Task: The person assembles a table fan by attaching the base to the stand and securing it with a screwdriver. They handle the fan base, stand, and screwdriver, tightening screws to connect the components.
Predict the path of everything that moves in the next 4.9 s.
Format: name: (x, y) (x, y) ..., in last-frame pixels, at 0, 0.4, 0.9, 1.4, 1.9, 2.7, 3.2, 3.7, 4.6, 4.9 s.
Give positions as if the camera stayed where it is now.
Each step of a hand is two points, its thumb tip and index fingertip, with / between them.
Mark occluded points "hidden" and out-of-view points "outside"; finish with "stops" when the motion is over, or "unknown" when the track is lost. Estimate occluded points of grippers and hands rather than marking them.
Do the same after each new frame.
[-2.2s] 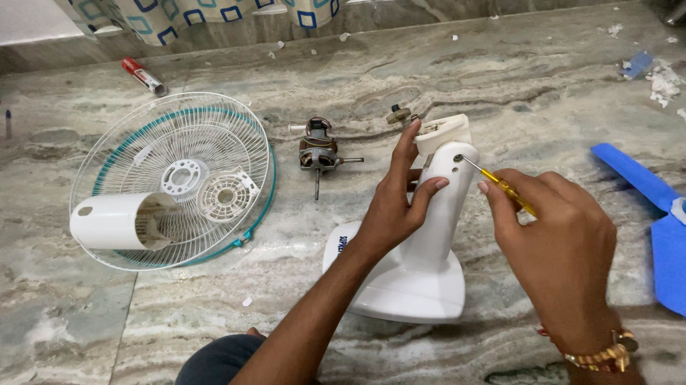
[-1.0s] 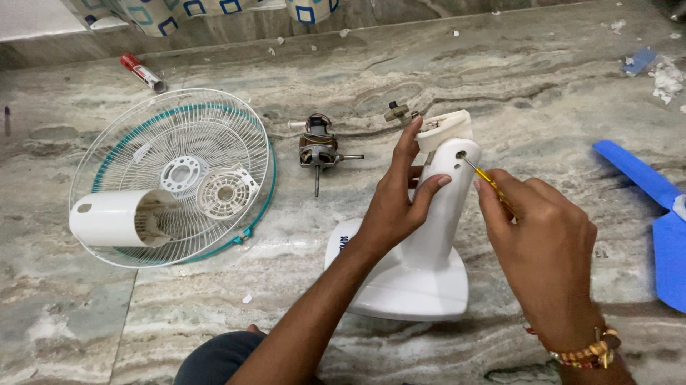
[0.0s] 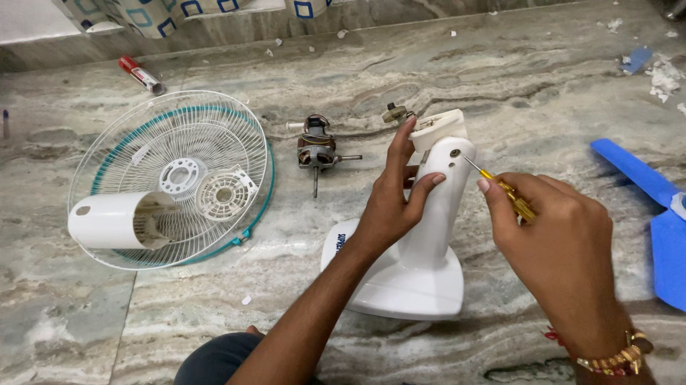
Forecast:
yellow-handled screwdriver: (498, 186) (495, 186) (483, 174) (494, 183) (494, 186) (486, 178) (489, 175) (506, 181) (478, 171) (489, 174)
right hand: (488, 187)/(498, 181) (482, 186)/(490, 175) (486, 191)/(488, 170) (484, 190)/(493, 177) (480, 188)/(497, 178) (481, 189)/(490, 175) (485, 190)/(491, 171) (494, 183)/(505, 172) (483, 189)/(482, 167) (492, 183)/(488, 166)

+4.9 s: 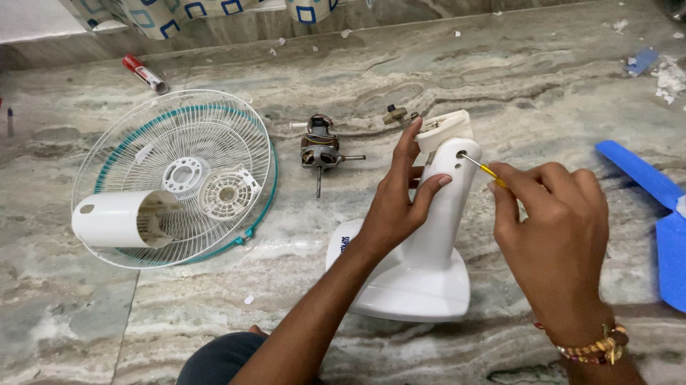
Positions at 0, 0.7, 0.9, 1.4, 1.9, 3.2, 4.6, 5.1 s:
yellow-handled screwdriver: (493, 175) (496, 187) (497, 187) (497, 189) (485, 173) (495, 191) stops
right hand: (496, 185)/(492, 167) (493, 194)/(497, 175) (491, 193)/(497, 175) (487, 190)/(494, 172) (496, 196)/(489, 171) (486, 190)/(487, 189) (483, 198)/(499, 186) (485, 189)/(494, 186)

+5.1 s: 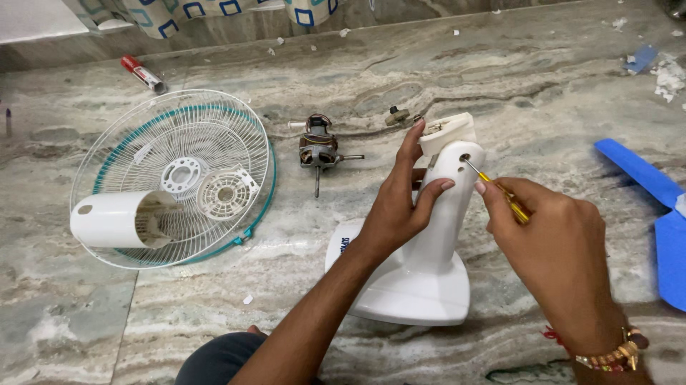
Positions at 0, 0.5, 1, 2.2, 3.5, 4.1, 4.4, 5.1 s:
yellow-handled screwdriver: (497, 189) (486, 176) (500, 188) (478, 176) (483, 176) (487, 171) (491, 179) (496, 190)
right hand: (483, 189)/(492, 185) (486, 190)/(489, 171) (498, 196)/(506, 175) (498, 201)/(482, 176) (488, 185)/(492, 176) (504, 192)/(489, 168) (496, 192)/(494, 170) (489, 189)/(493, 177)

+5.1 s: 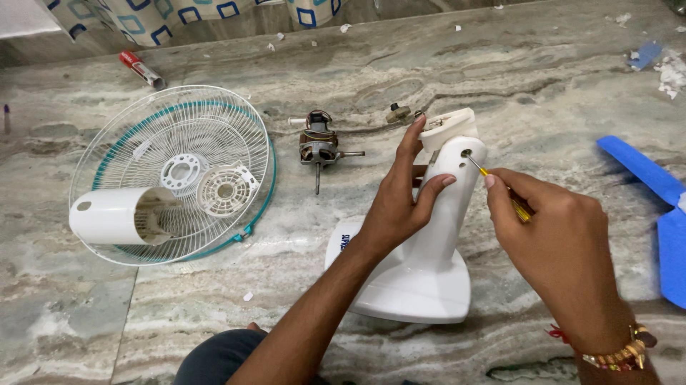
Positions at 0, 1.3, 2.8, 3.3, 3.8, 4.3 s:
yellow-handled screwdriver: (498, 185) (502, 185) (510, 185) (493, 182) (483, 172) (501, 180)

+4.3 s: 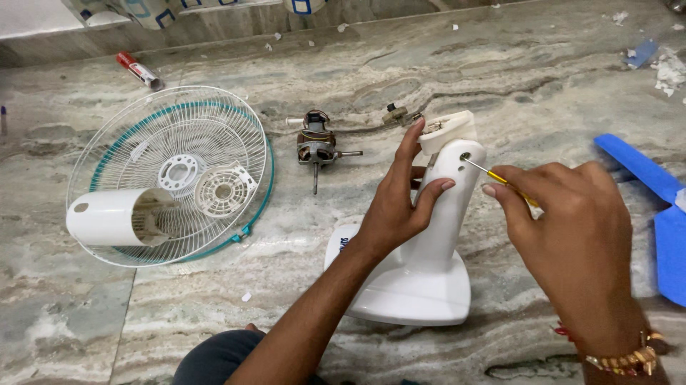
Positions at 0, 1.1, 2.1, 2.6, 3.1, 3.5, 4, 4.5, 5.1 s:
white table fan stand with base: (429, 240) (431, 239) (429, 240) (430, 240) (431, 240) (428, 240) (431, 239) (427, 251) (435, 261)
yellow-handled screwdriver: (501, 180) (487, 171) (508, 185) (493, 177) (483, 174) (512, 181) (529, 151) (488, 195) (471, 211)
left hand: (450, 184)/(417, 121) (451, 183)/(419, 121) (451, 184)/(417, 122) (453, 184)/(421, 123) (450, 183)/(418, 122) (447, 180)/(412, 119) (446, 180)/(409, 122) (450, 181)/(432, 115) (452, 184)/(439, 111)
right hand: (493, 191)/(500, 174) (487, 182)/(496, 175) (497, 178)/(507, 171) (497, 178)/(497, 183) (489, 189)/(484, 172) (496, 184)/(522, 165) (528, 160)/(542, 141) (482, 184)/(481, 185) (424, 209)/(470, 166)

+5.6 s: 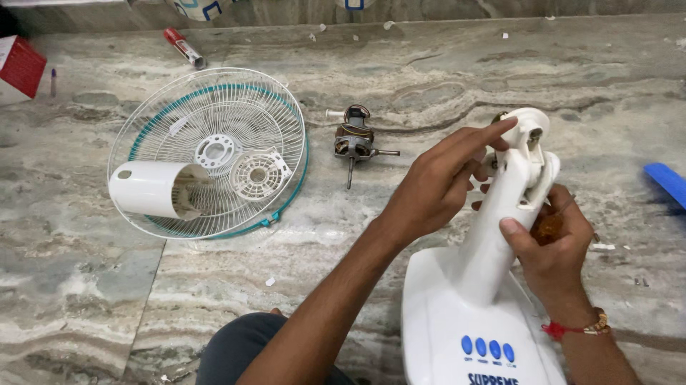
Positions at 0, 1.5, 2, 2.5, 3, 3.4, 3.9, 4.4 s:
white table fan stand with base: (485, 273) (478, 260) (449, 238) (457, 242) (474, 238) (472, 236) (461, 234) (447, 230)
yellow-handled screwdriver: (550, 225) (544, 216) (521, 218) (563, 201) (577, 191) (571, 199) (540, 204) (547, 219)
left hand: (469, 167)/(514, 119) (495, 152)/(500, 124) (499, 164)/(493, 130) (498, 157)/(493, 128) (518, 179)/(504, 127) (506, 172)/(494, 125) (497, 168)/(482, 125) (494, 175)/(484, 132)
right hand: (506, 217)/(523, 184) (506, 227)/(510, 196) (472, 221)/(482, 193) (541, 195)/(528, 201) (558, 198)/(552, 182) (560, 211)/(563, 204) (537, 209)/(541, 203) (536, 222)/(545, 226)

